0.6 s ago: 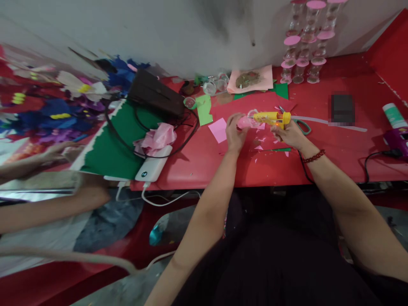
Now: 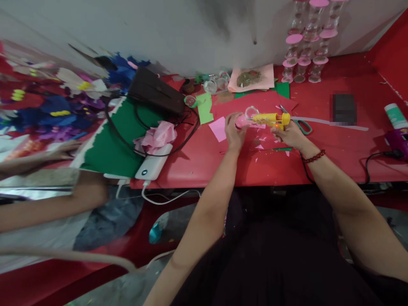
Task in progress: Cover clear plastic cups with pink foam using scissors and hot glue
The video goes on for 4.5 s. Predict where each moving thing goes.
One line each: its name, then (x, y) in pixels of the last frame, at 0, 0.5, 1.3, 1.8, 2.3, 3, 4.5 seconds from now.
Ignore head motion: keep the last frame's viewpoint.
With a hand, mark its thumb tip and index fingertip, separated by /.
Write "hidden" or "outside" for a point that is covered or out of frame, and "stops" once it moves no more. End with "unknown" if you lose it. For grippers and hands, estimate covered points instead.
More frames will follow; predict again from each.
yellow hot glue gun: (275, 119) (274, 119) (276, 118) (278, 116) stops
right hand: (264, 128)/(274, 131) (263, 129)/(273, 131) (266, 127)/(277, 130) (268, 122)/(278, 129) (269, 119)/(276, 124) (271, 115)/(278, 122) (267, 120)/(276, 125)

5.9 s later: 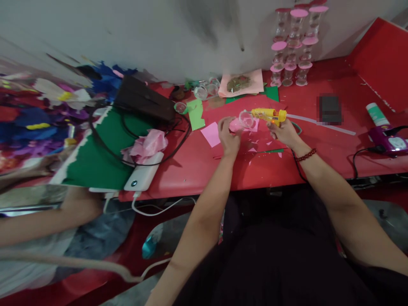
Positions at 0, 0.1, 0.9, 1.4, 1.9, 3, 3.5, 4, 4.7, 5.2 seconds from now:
yellow hot glue gun: (271, 116) (271, 115) (271, 115) (270, 115) (271, 116) (301, 117) (296, 117) (299, 119) stops
clear hourglass-shaped cup with pink base: (242, 122) (241, 122) (241, 122) (238, 121) (238, 121) (228, 118) (228, 117) (198, 114) (177, 124) (177, 123)
pink foam sheet: (210, 134) (210, 134) (210, 134) (210, 134) (210, 134) (210, 134) (210, 134) (210, 134) (194, 132) (189, 125)
left hand: (243, 126)/(235, 119) (242, 126)/(235, 119) (240, 127)/(234, 119) (238, 128)/(232, 118) (239, 128)/(233, 118) (233, 125)/(223, 116) (234, 125)/(224, 116) (208, 116)/(197, 112) (186, 125)/(175, 126) (186, 125)/(174, 126)
right hand: (260, 119)/(271, 127) (260, 120)/(271, 126) (262, 118)/(273, 126) (260, 120)/(273, 127) (261, 117)/(272, 126) (301, 125)/(301, 120) (299, 124)/(298, 122) (252, 124)/(249, 127) (215, 137)/(217, 131) (217, 132)/(216, 129)

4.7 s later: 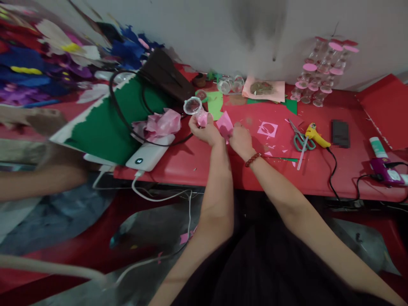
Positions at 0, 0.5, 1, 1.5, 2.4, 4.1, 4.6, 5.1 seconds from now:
clear hourglass-shaped cup with pink base: (197, 111) (198, 111) (220, 110) (222, 110) hidden (243, 122) (245, 124) (245, 115)
pink foam sheet: (224, 124) (229, 117) (256, 115) (259, 116) (266, 117) (259, 119) (259, 118) (248, 105)
left hand: (206, 116)/(194, 113) (206, 115)/(194, 113) (228, 116)/(217, 109) (230, 117)/(221, 112) unknown
right hand: (232, 134)/(234, 129) (239, 129)/(236, 126) (258, 122)/(261, 122) (261, 124)/(266, 127) (273, 116)/(270, 127) (255, 124)/(259, 115) (253, 127)/(249, 115) (287, 120)/(276, 122)

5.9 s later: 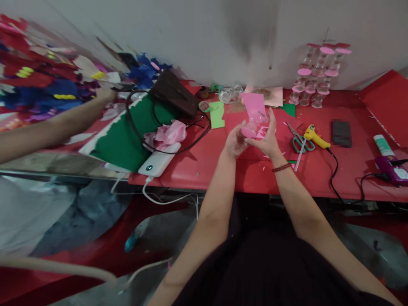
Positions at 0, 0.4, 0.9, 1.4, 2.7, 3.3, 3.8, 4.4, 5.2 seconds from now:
clear hourglass-shaped cup with pink base: (253, 125) (265, 127) (264, 130) (256, 131) (250, 124) (250, 122) (245, 118) (243, 119) (246, 121)
pink foam sheet: (254, 107) (267, 113) (262, 120) (261, 119) (258, 117) (259, 116) (254, 114) (253, 113) (258, 113)
gray-green scissors: (299, 141) (299, 141) (299, 141) (299, 141) (299, 141) (298, 141) (293, 143) (283, 147) (272, 136)
left hand: (245, 120)/(252, 124) (231, 113)/(246, 131) (243, 116)/(251, 125) (248, 121)/(251, 122) (247, 123)/(245, 121) (247, 123)/(246, 120) (240, 118)/(242, 119) (234, 116)/(238, 116) (239, 117)/(241, 115)
right hand: (242, 137)/(262, 106) (266, 120)/(265, 114) (270, 120)/(261, 122) (261, 122)/(259, 122) (309, 150)/(302, 146) (301, 148)/(302, 149) unknown

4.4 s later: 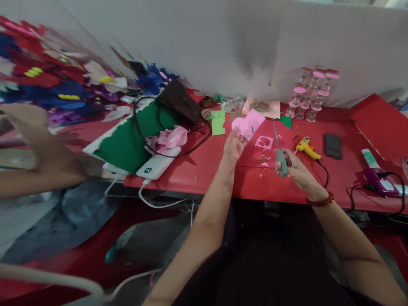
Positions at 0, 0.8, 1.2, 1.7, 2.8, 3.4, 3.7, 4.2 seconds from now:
clear hourglass-shaped cup with pink base: (242, 128) (245, 130) (246, 129) (247, 129) (248, 130) (251, 131) (255, 134) (250, 134)
pink foam sheet: (252, 123) (257, 123) (259, 123) (259, 123) (260, 124) (262, 126) (266, 131) (255, 136)
gray-green scissors: (279, 155) (270, 145) (270, 144) (271, 145) stops
left hand: (234, 124)/(238, 125) (239, 126)/(241, 125) (242, 128)/(242, 126) (242, 129)/(243, 124) (243, 128)/(244, 126) (246, 130)/(249, 125) (251, 133)/(251, 124) (247, 129)/(248, 128)
right hand: (271, 165)/(276, 155) (263, 145)/(267, 144) (264, 147)/(267, 145) (265, 146)/(268, 144) (265, 148)/(266, 146) (266, 145)/(268, 144) (266, 145)/(269, 147) (270, 145)/(273, 140)

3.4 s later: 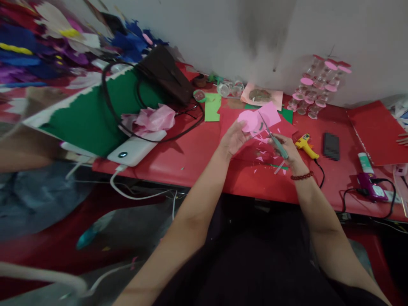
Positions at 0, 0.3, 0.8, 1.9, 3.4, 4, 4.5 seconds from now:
clear hourglass-shaped cup with pink base: (249, 122) (253, 126) (249, 126) (253, 136) (257, 140) (258, 137) (252, 132)
pink foam sheet: (263, 118) (266, 124) (254, 128) hidden hidden (254, 146) hidden
gray-green scissors: (273, 139) (276, 141) (273, 141) (278, 148) stops
small pink foam piece: hidden hidden (264, 131) (264, 128) (270, 130) (280, 128) (272, 134)
left hand: (245, 121)/(248, 115) (249, 124)/(250, 114) (245, 120)/(247, 118) (252, 126)/(254, 130) (265, 145)/(263, 134) (262, 145)/(261, 132) (260, 138)/(255, 125)
right hand: (265, 140)/(266, 139) (265, 140)/(267, 142) (268, 140)/(272, 135) (271, 134)/(265, 135) (281, 131)/(276, 134) (292, 126)/(287, 134) (281, 133)/(280, 133)

